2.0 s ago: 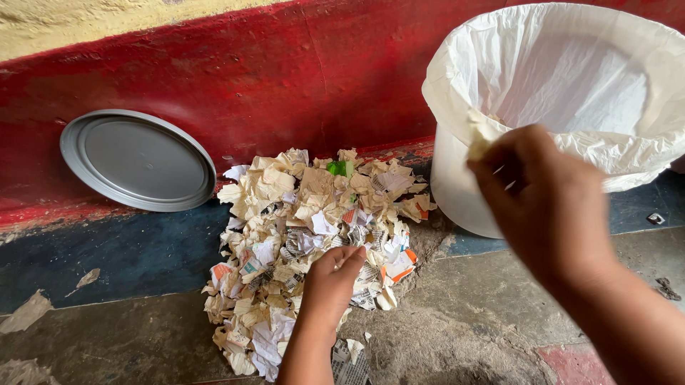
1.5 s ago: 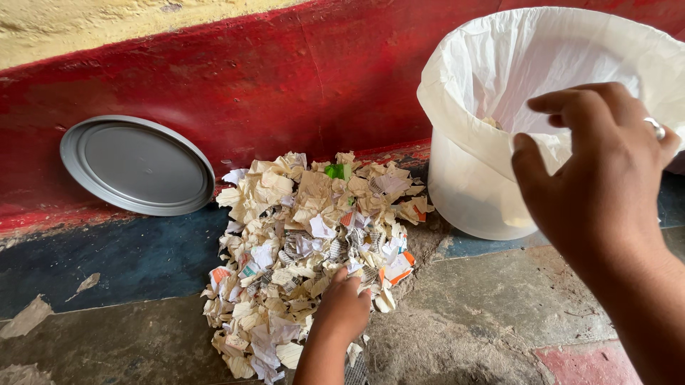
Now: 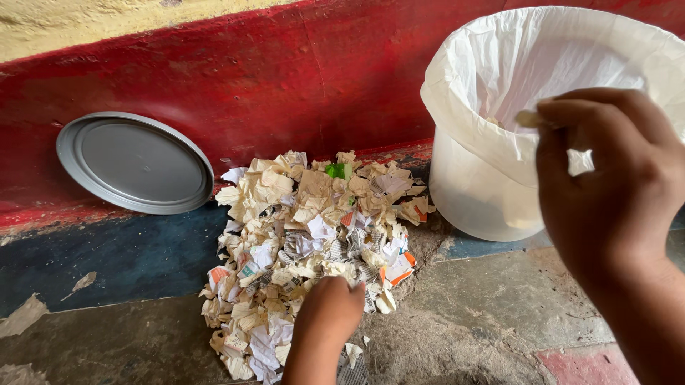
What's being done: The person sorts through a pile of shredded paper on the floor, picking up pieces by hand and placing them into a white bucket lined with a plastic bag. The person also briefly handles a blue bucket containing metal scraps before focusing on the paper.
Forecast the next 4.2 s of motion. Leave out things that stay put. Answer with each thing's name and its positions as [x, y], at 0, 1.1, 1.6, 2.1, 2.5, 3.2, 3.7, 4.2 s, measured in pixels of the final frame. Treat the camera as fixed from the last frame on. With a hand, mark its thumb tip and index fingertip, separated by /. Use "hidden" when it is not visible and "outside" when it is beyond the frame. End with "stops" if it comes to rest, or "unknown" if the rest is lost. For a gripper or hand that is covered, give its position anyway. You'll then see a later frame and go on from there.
crumpled cream paper scrap: hidden hidden [377, 244] [428, 218] [502, 133] hidden hidden hidden
dark newspaper scrap: [353, 370] [353, 370] [353, 370] [353, 370] [353, 370] [353, 370] [361, 383] [361, 294]
left hand: [362, 283]/[346, 303] [369, 292]/[347, 309] [354, 239]/[367, 257] [370, 224]/[391, 206] [341, 220]/[349, 228] [338, 225]/[338, 226] stops
right hand: [546, 119]/[545, 118] [528, 147]/[555, 131] [391, 263]/[387, 220] [413, 226]/[416, 216] [508, 142]/[512, 119] [389, 323]/[368, 307] outside/[347, 374] [391, 336]/[377, 297]

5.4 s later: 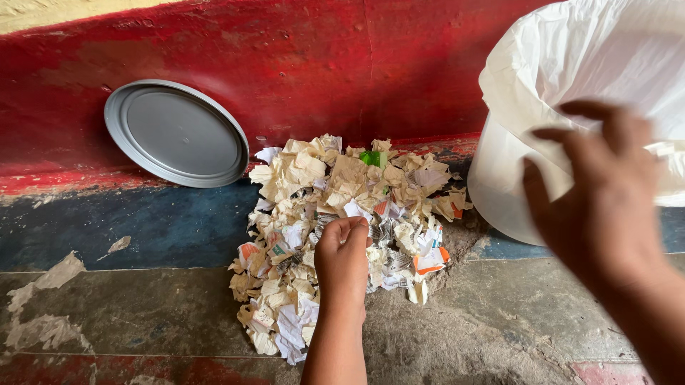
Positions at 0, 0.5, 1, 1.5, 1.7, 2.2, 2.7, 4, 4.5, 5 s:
torn printed card piece: hidden hidden [394, 270] [393, 244] [390, 249] [500, 115] hidden hidden hidden hidden
orange and white carton scrap: [431, 261] [431, 261] [431, 261] [431, 261] [431, 261] [431, 261] [431, 261] [434, 244] [483, 125] hidden
right hand: [536, 170]/[542, 147] [423, 323]/[399, 291] [425, 295]/[410, 268] [428, 263]/[411, 237] [419, 264]/[404, 236] [537, 165]/[537, 138] [625, 120]/[636, 97] [449, 285]/[434, 250] [505, 173]/[502, 142] [529, 178]/[546, 145]

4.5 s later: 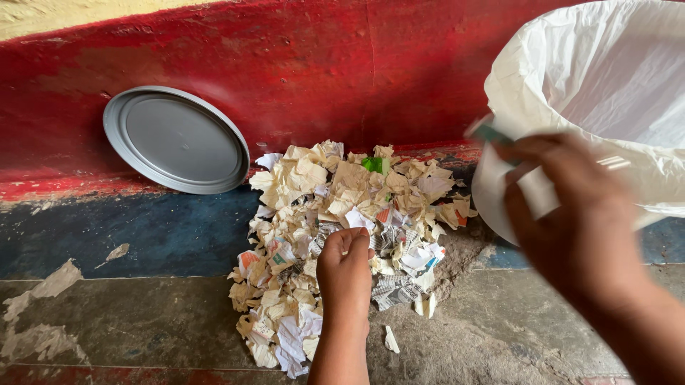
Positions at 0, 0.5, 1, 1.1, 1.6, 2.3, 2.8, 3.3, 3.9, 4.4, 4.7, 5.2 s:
crumpled newspaper scrap: [394, 291] [394, 291] [394, 287] [394, 289] [457, 170] hidden hidden hidden hidden hidden hidden hidden
narrow cream paper scrap: [391, 340] [391, 340] [391, 340] [391, 340] [391, 340] [391, 340] [391, 340] [439, 287] hidden hidden hidden hidden
wad of cream paper and newsprint: hidden hidden hidden hidden hidden hidden hidden hidden hidden hidden [336, 256] [381, 256]
left hand: [363, 234]/[366, 235] [364, 233]/[365, 235] [363, 234]/[362, 234] [364, 233]/[364, 234] [365, 232]/[368, 235] [369, 234]/[370, 237] [365, 230]/[363, 230] [364, 231]/[363, 233] [351, 235]/[341, 239] [339, 272]/[326, 280] [338, 258]/[334, 258] [379, 265]/[377, 238]
right hand: [511, 181]/[508, 150] [535, 187]/[553, 154] [433, 338]/[414, 308] [433, 335]/[418, 304] [453, 233]/[449, 206] [565, 157]/[573, 129] [407, 364]/[371, 343] [416, 316]/[407, 322] [606, 117]/[596, 110] [484, 196]/[471, 195] [448, 235]/[435, 223] [401, 286]/[383, 236]

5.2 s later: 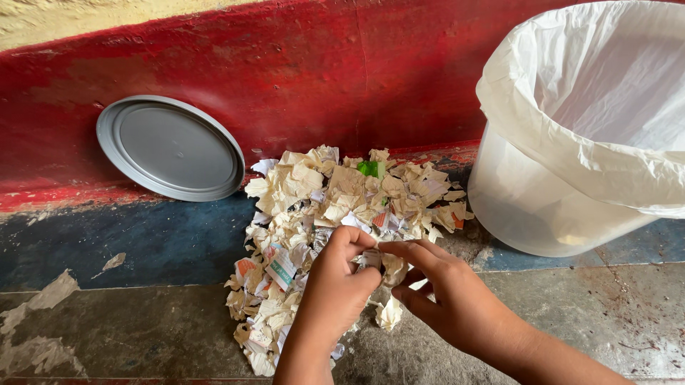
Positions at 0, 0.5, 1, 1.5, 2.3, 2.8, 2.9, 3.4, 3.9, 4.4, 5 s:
wad of cream paper and newsprint: [377, 264] [409, 251] [620, 83] hidden hidden hidden hidden hidden hidden hidden hidden
creased cream paper piece: [389, 313] [389, 313] [389, 313] [399, 293] [416, 258] [647, 99] [656, 98] hidden hidden hidden hidden
large cream paper scrap: hidden hidden hidden hidden hidden hidden hidden hidden [393, 288] [412, 270] outside
left hand: [375, 273]/[372, 246] [360, 255]/[354, 237] [353, 252]/[347, 250] [394, 341]/[401, 331] [403, 261]/[411, 255] [364, 309]/[354, 296] [364, 316]/[355, 300] [368, 292]/[366, 305] [386, 269]/[386, 288] [384, 256]/[372, 268] [389, 261]/[369, 263]
right hand: [397, 294]/[378, 244] [401, 269]/[405, 239] [599, 116]/[630, 70] [496, 193]/[490, 170] [426, 262]/[414, 245] [628, 117]/[622, 94] [640, 118]/[638, 92] [463, 214]/[455, 201] [404, 301]/[388, 274] [422, 259]/[411, 252] outside

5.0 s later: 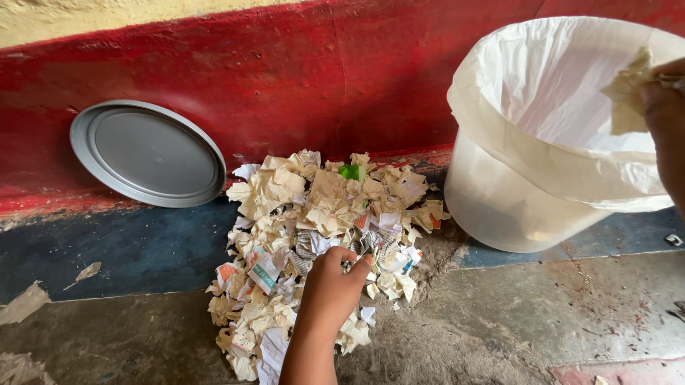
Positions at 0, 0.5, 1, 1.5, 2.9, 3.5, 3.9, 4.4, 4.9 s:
tiny cream paper bit: [601, 380] [601, 380] [529, 322] [471, 277] hidden hidden hidden hidden hidden
bunch of white and tan paper scraps: hidden hidden hidden hidden hidden [401, 270] [459, 217] hidden hidden
left hand: [369, 257]/[350, 261] [385, 263]/[365, 258] [370, 321]/[354, 297] [391, 278]/[385, 268] [325, 311]/[310, 310] [411, 275]/[405, 265] [368, 288]/[358, 265] [332, 315]/[320, 294] [369, 287]/[356, 287]
right hand: [648, 76]/[644, 73] [595, 286]/[586, 272] [561, 332]/[559, 329] [446, 286]/[444, 269] [529, 179]/[523, 165] [415, 293]/[406, 263] [471, 224]/[471, 206] [613, 132]/[622, 103] [424, 289]/[407, 248]

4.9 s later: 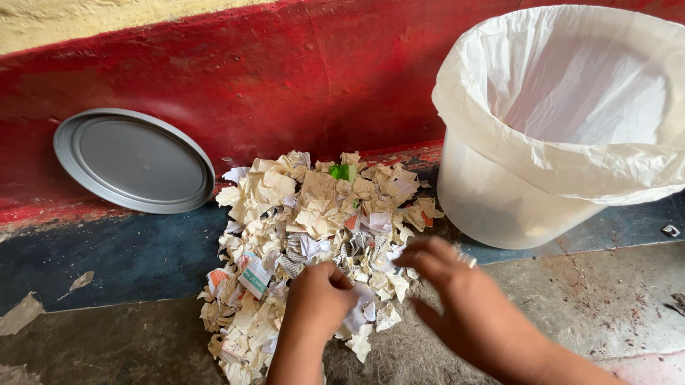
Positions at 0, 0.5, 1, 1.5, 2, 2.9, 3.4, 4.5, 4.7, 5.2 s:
crumpled white paper scrap: [359, 306] [417, 258] [620, 110] hidden hidden hidden hidden hidden hidden hidden
bunch of cream paper scraps: hidden hidden hidden hidden [394, 293] [603, 118] hidden hidden hidden hidden
bunch of off-white paper scraps: hidden hidden hidden hidden hidden hidden [396, 288] [553, 132] hidden hidden
left hand: [361, 297]/[348, 298] [391, 256]/[390, 253] [367, 326]/[330, 288] [345, 321]/[344, 315] [379, 293]/[376, 288] [395, 323]/[403, 284] [381, 286]/[387, 283] [401, 250]/[391, 242] [402, 255]/[391, 250] [429, 309]/[411, 280]
right hand: [414, 302]/[396, 260] [418, 271]/[411, 248] [585, 135]/[622, 91] [554, 153]/[594, 113] [408, 319]/[390, 268] [598, 133]/[624, 88] [464, 229]/[461, 213] [588, 144]/[575, 123] [509, 204]/[497, 201] [525, 286]/[513, 265]

